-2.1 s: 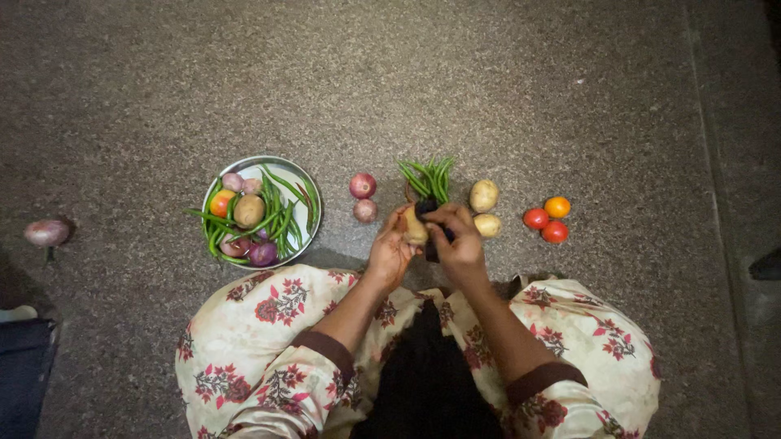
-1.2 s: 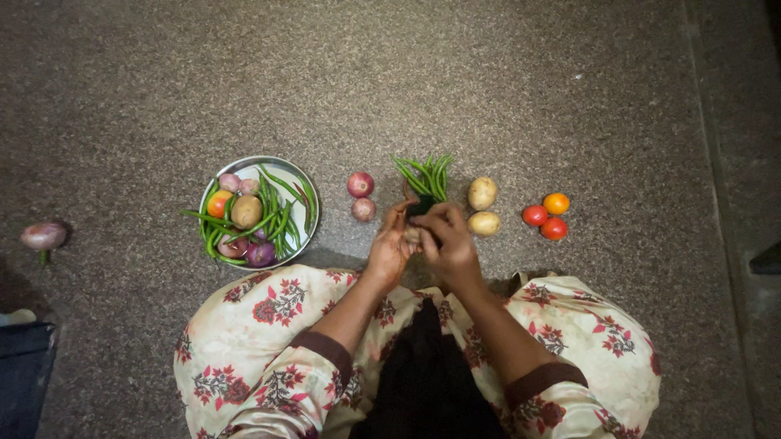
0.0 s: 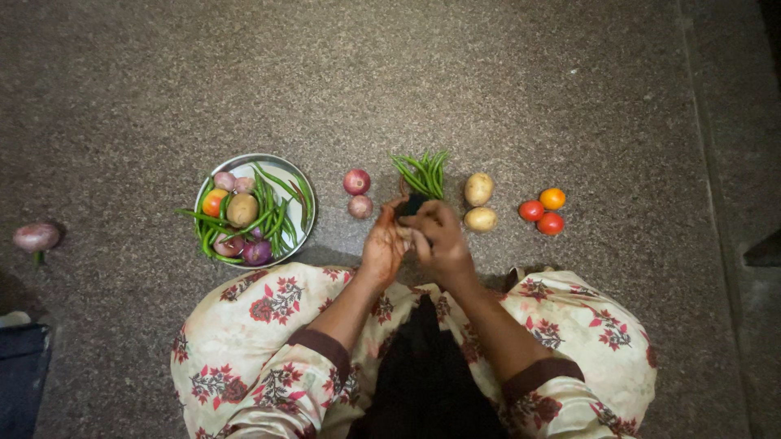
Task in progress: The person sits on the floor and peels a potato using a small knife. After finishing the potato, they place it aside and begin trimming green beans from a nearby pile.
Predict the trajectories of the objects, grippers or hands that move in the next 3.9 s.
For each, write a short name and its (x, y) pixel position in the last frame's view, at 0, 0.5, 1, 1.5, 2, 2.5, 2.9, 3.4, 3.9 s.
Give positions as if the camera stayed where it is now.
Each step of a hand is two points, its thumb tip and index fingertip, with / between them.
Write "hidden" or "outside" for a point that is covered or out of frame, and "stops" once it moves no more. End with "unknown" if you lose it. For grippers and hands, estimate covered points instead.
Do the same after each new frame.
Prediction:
small black cloth: (414, 210) (426, 214) (410, 211) (432, 225) (405, 213) (431, 228) (413, 210) (424, 219) (422, 211)
right hand: (415, 231)/(407, 219) (426, 221)/(421, 208) (411, 231)/(405, 221) (431, 212)/(428, 203) (407, 239)/(397, 226) (429, 215)/(425, 205) (408, 232)/(404, 222) (423, 223)/(417, 211) (419, 226)/(412, 213)

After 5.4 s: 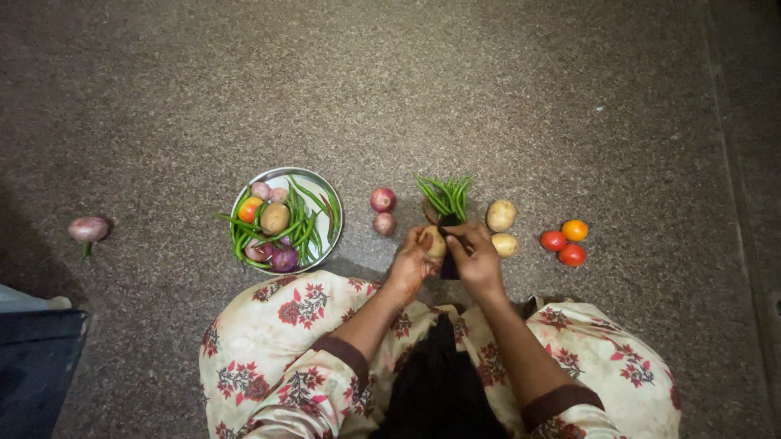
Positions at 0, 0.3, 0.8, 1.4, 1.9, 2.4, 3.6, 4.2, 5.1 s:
left hand: (427, 233)/(434, 229) (427, 235)/(432, 225) (427, 234)/(433, 229) (431, 232)/(439, 239) (412, 224)/(424, 228) (423, 228)/(428, 233) stops

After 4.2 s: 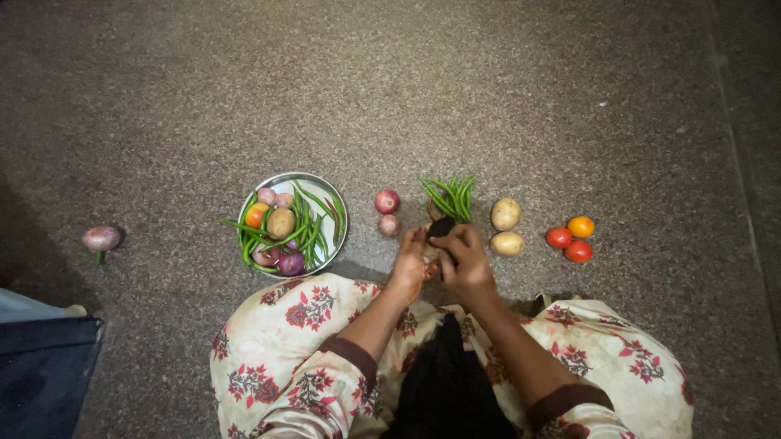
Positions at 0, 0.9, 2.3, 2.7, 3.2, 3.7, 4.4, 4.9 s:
light brown potato: (430, 248) (434, 243) (435, 251) (443, 250) (433, 250) (446, 251) (438, 249) (439, 251)
small black cloth: (442, 232) (450, 241) (446, 238) (458, 246) (446, 235) (463, 251) (457, 245) (456, 249)
left hand: (420, 230)/(428, 231) (424, 234)/(433, 230) (425, 235)/(434, 233) (435, 237)/(440, 234) (423, 231)/(431, 232) (440, 238)/(443, 235) (435, 235)/(439, 232) (437, 236)/(435, 238)
right hand: (441, 253)/(437, 240) (448, 246)/(447, 235) (446, 254)/(443, 243) (457, 239)/(456, 231) (445, 254)/(441, 240) (459, 234)/(456, 231) (452, 244)/(455, 234) (454, 244)/(457, 239)

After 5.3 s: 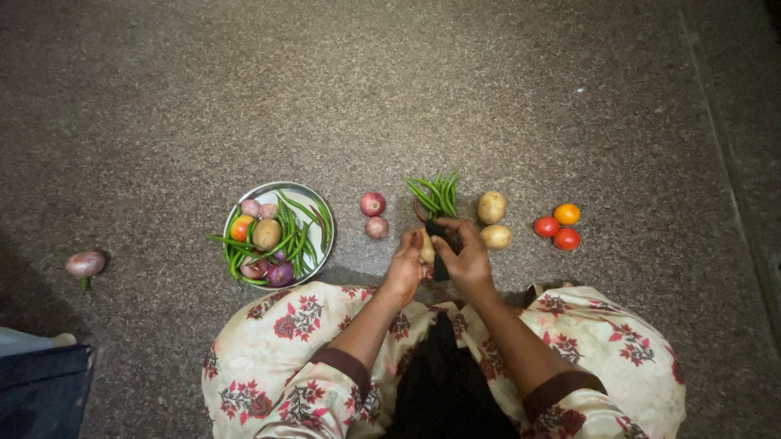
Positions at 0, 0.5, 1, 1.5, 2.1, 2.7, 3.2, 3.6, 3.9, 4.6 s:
small black cloth: (438, 246) (422, 238) (439, 239) (433, 235) (438, 238) (441, 241) (433, 230) (437, 239) (445, 245) (441, 244)
right hand: (435, 240)/(439, 225) (422, 253)/(421, 241) (436, 240)/(438, 231) (431, 245)/(431, 235) (435, 241)/(436, 231) (437, 235)/(441, 228) (429, 240)/(429, 231) (434, 236)/(437, 227) stops

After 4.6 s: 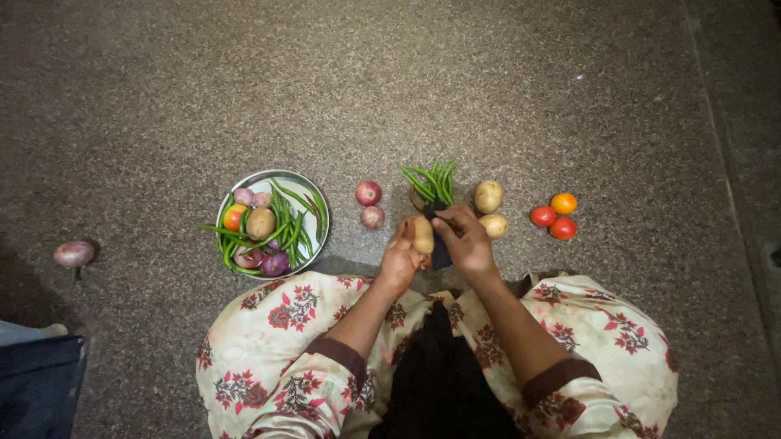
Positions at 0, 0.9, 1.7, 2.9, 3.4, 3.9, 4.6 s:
small black cloth: (439, 235) (438, 234) (435, 222) (436, 228) (425, 222) (429, 227) (431, 224)
left hand: (406, 222)/(422, 217) (414, 222)/(425, 216) (417, 222)/(422, 219) (403, 217)/(414, 221) (395, 219)/(406, 218) stops
right hand: (436, 224)/(438, 217) (433, 221)/(436, 215) (433, 224)/(433, 215) (432, 225)/(434, 216) (426, 240)/(424, 226) stops

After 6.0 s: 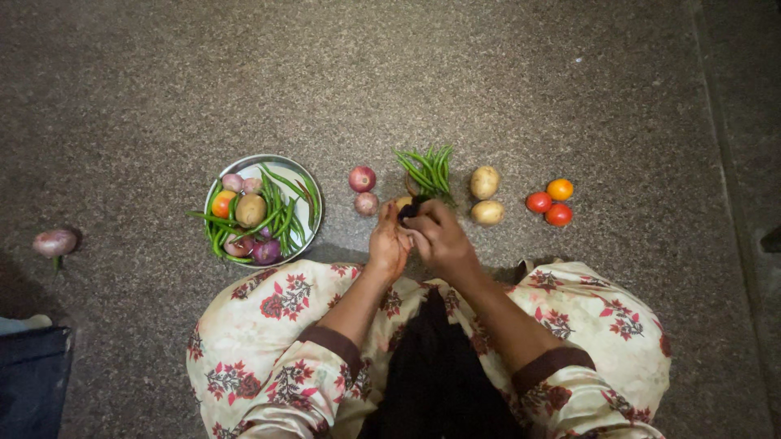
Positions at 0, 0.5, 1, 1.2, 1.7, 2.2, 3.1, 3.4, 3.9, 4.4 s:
light brown potato: (404, 212) (414, 220) (407, 217) (404, 214) (415, 221) (405, 216) (421, 219) (425, 224) (405, 220) (410, 223)
small black cloth: (414, 211) (434, 225) (419, 213) (411, 212) (435, 223) (415, 210) (441, 224) (446, 223) (417, 209) (428, 218)
left hand: (389, 201)/(402, 195) (395, 207)/(410, 203) (390, 207)/(404, 201) (388, 205)/(401, 199) (398, 206)/(412, 203) (394, 205)/(405, 199) (419, 209)/(422, 207) (429, 216)/(429, 209) (393, 203)/(401, 203) (400, 205)/(410, 204)
right hand: (409, 233)/(408, 220) (432, 212)/(432, 206) (418, 227)/(416, 213) (408, 234)/(408, 221) (432, 209)/(432, 206) (411, 232)/(410, 218) (444, 207)/(441, 204) (443, 207)/(444, 204) (415, 230)/(414, 212) (424, 223)/(422, 211)

